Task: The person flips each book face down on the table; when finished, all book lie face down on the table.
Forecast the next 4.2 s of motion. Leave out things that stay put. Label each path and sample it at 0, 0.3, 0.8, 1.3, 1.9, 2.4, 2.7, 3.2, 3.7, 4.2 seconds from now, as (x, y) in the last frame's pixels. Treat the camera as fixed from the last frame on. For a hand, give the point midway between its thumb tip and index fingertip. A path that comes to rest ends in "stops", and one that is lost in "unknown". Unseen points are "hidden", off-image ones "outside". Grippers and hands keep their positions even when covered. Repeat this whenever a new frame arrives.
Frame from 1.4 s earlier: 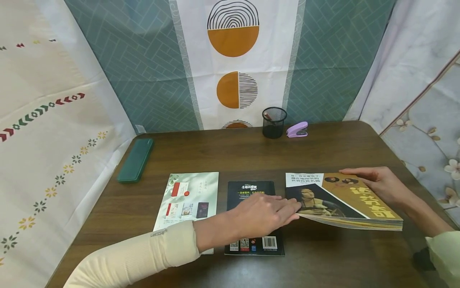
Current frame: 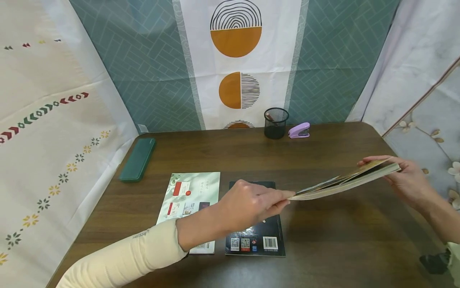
ochre and white art book: (344, 182) (333, 167) (322, 168) (320, 178) (320, 190) (321, 195) (318, 198) (318, 201) (318, 204) (318, 205)
left hand: (289, 201) (283, 192) (275, 196) (276, 205) (284, 223) (292, 233) (295, 236) (302, 242) (310, 248) (313, 251)
right hand: (366, 164) (371, 154) (369, 147) (358, 145) (343, 145) (335, 147) (329, 149) (322, 153) (315, 156) (313, 158)

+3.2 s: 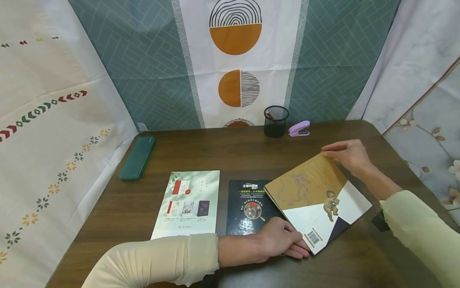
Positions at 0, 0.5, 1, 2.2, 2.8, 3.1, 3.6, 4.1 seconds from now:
left hand: (301, 241) (310, 247) (313, 250) (284, 205) (279, 199) (279, 199) (281, 205) (286, 214)
right hand: (322, 151) (315, 155) (313, 156) (334, 189) (349, 198) (354, 199) (354, 196) (353, 191)

